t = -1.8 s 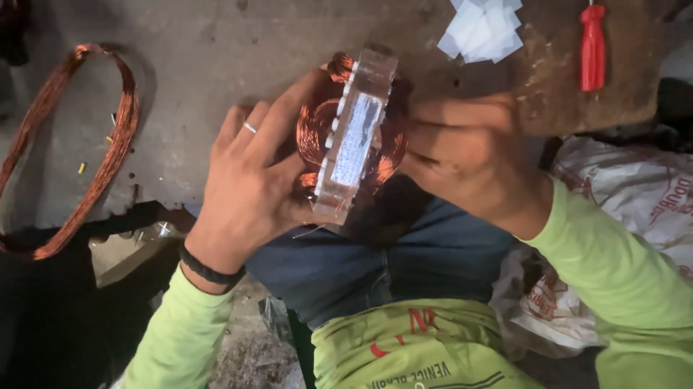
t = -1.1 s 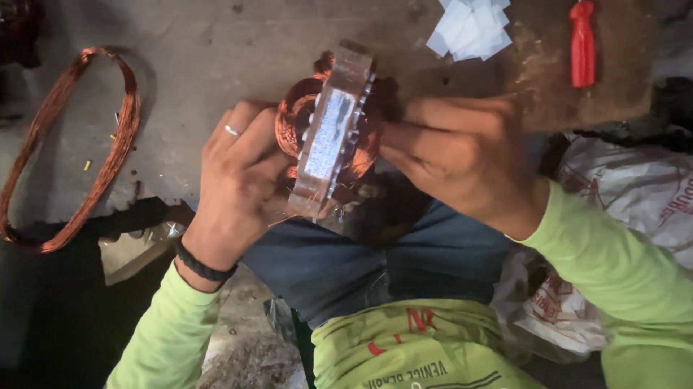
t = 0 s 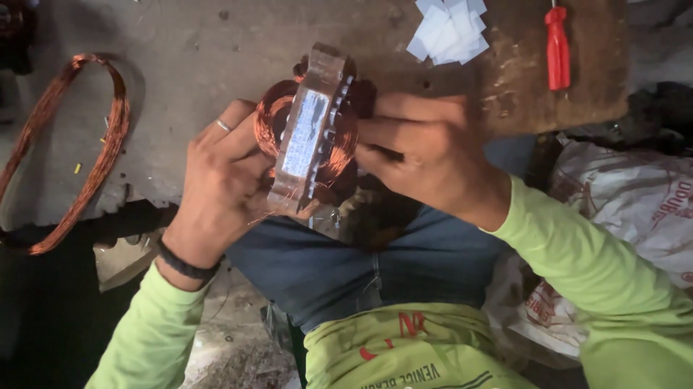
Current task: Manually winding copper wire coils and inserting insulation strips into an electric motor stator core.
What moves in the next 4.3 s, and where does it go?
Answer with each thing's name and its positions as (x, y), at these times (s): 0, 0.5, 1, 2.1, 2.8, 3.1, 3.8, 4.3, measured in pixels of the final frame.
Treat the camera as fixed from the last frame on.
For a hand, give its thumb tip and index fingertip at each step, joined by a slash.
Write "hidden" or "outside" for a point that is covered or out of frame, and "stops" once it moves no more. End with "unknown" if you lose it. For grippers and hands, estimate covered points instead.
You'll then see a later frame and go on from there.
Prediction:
motor stator core with copper windings: (309, 130) (316, 138) (313, 137) (303, 107) (291, 107) (298, 119) (293, 114) (291, 117)
left hand: (311, 193)/(296, 149) (299, 187)/(296, 149) (329, 216)/(272, 129) (308, 63)/(297, 25) (294, 62)/(297, 41) (317, 105)/(303, 69) (305, 102)/(289, 61) (312, 109)/(299, 66)
right hand: (355, 141)/(350, 127) (374, 154)/(362, 139) (414, 164)/(376, 166) (331, 164)/(310, 140) (323, 162)/(306, 158) (331, 165)/(325, 163) (329, 154)/(319, 157) (318, 178)/(316, 168)

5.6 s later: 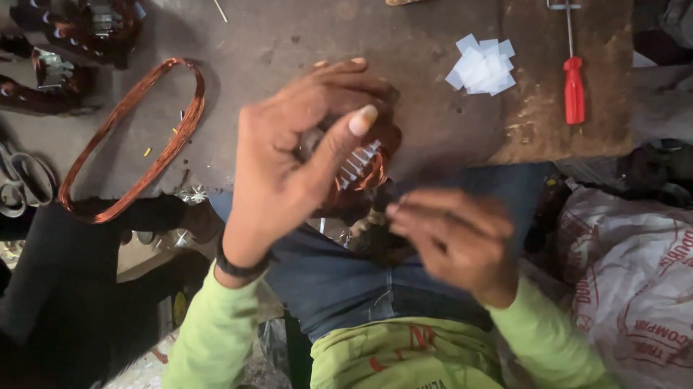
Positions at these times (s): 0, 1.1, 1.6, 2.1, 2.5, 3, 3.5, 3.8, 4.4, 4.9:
motor stator core with copper windings: (352, 146) (339, 140) (347, 131) (358, 127) (357, 121) (361, 120) (383, 129) (383, 131) (392, 121) (354, 133)
red-handled screwdriver: (573, 65) (573, 65) (573, 65) (573, 65) (573, 65) (573, 65) (573, 65) (573, 65) (522, 204) (399, 213)
left hand: (365, 117)/(369, 107) (348, 94)/(361, 94) (368, 87)/(367, 94) (251, 163)/(262, 139) (379, 202)/(337, 170) (393, 200)/(345, 168) (382, 101)/(344, 52) (383, 133)/(340, 57) (457, 124)/(382, 0) (378, 143)/(319, 46)
right hand: (395, 222)/(396, 209) (370, 182)/(352, 179) (492, 130)/(453, 91) (382, 179)/(384, 160) (380, 212)/(372, 118) (375, 186)/(385, 139) (430, 189)/(418, 185) (543, 100)/(626, 52) (512, 221)/(508, 190) (407, 222)/(392, 190)

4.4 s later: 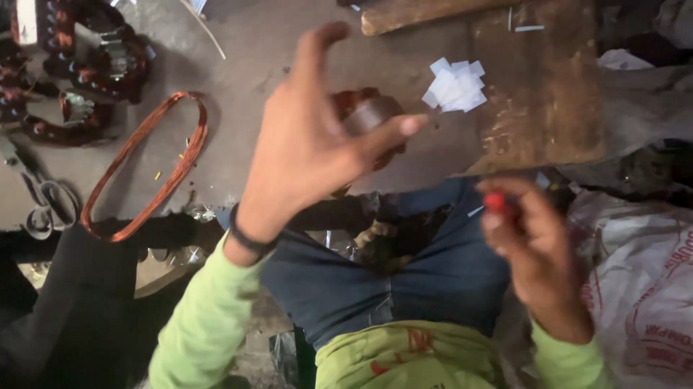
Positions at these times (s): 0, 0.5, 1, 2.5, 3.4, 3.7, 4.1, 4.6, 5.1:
motor stator core with copper windings: (360, 132) (324, 145) (312, 151) (315, 141) (360, 112) (360, 113) (361, 111) (344, 112) (345, 121)
red-handled screwdriver: (498, 203) (380, 218) (368, 215) (335, 192) (388, 206) (381, 201) (376, 198) (365, 188) (354, 181)
left hand: (417, 130)/(342, 27) (341, 151)/(288, 70) (323, 155)/(268, 81) (303, 120)/(295, 86) (393, 82)/(388, 79) (393, 83)/(384, 74) (400, 105)/(393, 82) (367, 88)/(362, 79) (359, 101)/(357, 82)
right hand: (490, 220)/(485, 191) (388, 226)/(371, 196) (377, 231)/(361, 198) (355, 212)/(393, 230) (387, 317)/(424, 282) (374, 302)/(424, 274) (374, 291)/(427, 265) (363, 286)/(423, 253) (344, 217)/(408, 234)

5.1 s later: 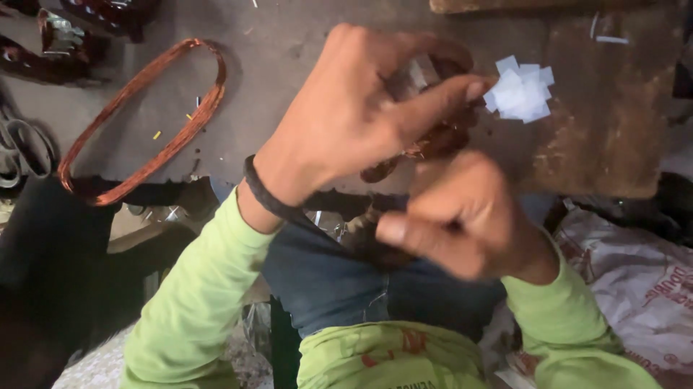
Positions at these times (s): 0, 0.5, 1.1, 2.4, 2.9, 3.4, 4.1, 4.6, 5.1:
motor stator core with copper windings: (420, 108) (425, 98) (372, 121) (399, 137) (399, 137) (399, 137) (399, 137) (388, 144) (374, 156)
red-handled screwdriver: (431, 175) (433, 161) (520, 202) (604, 110) (600, 94) (607, 93) stops
oval copper wire coil: (145, 121) (145, 121) (145, 121) (159, 118) (258, 205) (368, 302) (449, 284) (554, 230) (478, 178)
left hand: (463, 90)/(456, 69) (470, 79)/(454, 61) (366, 88)/(334, 20) (243, 71)/(212, 58) (98, 202)/(97, 186) (344, 312)/(343, 306) (379, 280)/(404, 278) (377, 197)/(315, 88) (302, 168)/(292, 136)
right hand: (399, 210)/(463, 240) (434, 185)/(494, 226) (672, 331)/(564, 295) (625, 90)/(632, 91) (586, 111)/(599, 92) (398, 332)/(376, 283) (439, 277)/(503, 235) (534, 246)/(598, 205) (450, 200)/(501, 151)

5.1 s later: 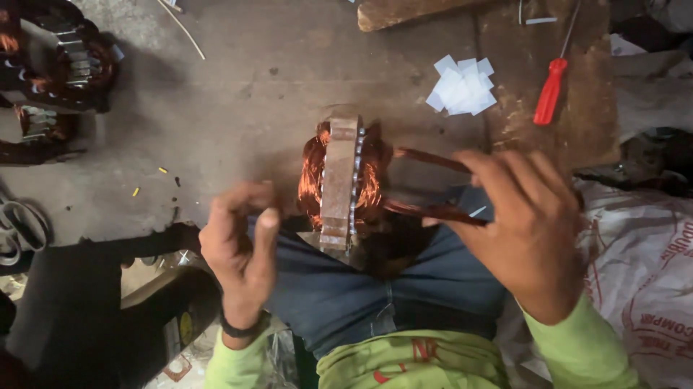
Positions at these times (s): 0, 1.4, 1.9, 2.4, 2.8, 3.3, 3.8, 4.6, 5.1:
motor stator core with copper windings: (341, 182) (336, 190) (335, 192) (334, 195) (337, 191) (335, 187) stops
oval copper wire coil: (444, 189) (393, 178) (391, 170) (402, 170) (417, 163) (420, 161) (411, 196) stops
small white insulation strip: hidden hidden hidden hidden hidden hidden hidden (462, 121) (462, 139)
left hand: (271, 211)/(255, 182) (294, 201)/(305, 184) (307, 195)/(310, 174) (288, 207)/(279, 208) (310, 194)/(304, 187) (311, 224)/(315, 198) (344, 240)/(322, 202) (342, 237)/(328, 190) (342, 233)/(327, 191)
right hand: (426, 210)/(466, 153) (389, 188)/(387, 185) (386, 185)/(389, 179) (393, 183)/(387, 171) (400, 177)/(393, 173) (399, 179)/(387, 175) (587, 135)/(584, 115) (467, 169)/(471, 131) (468, 191)/(468, 149)

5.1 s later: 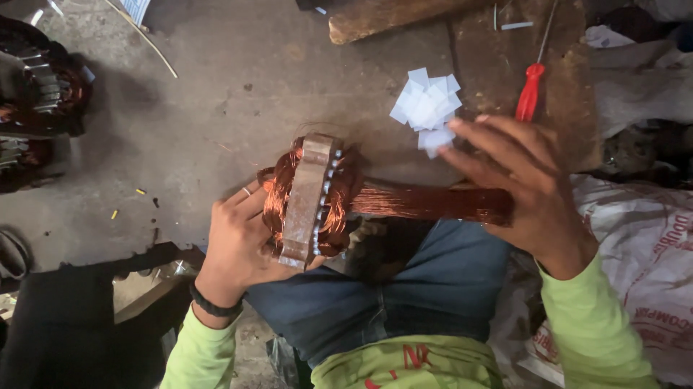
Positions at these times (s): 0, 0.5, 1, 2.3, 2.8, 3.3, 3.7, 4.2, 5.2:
oval copper wire coil: (390, 202) (389, 203) (388, 207) (390, 178) (391, 178) (393, 179) (390, 176) (390, 176) (379, 165)
small white insulation strip: (437, 144) (439, 157) (444, 186) hidden hidden hidden hidden hidden hidden
right hand: (448, 195)/(443, 154) (450, 200)/(440, 166) (451, 195)/(445, 177) (361, 209)/(357, 195) (359, 204)/(356, 191) (362, 205)/(357, 187) (363, 200)/(353, 190) (369, 197)/(361, 190) (362, 179)/(357, 183)

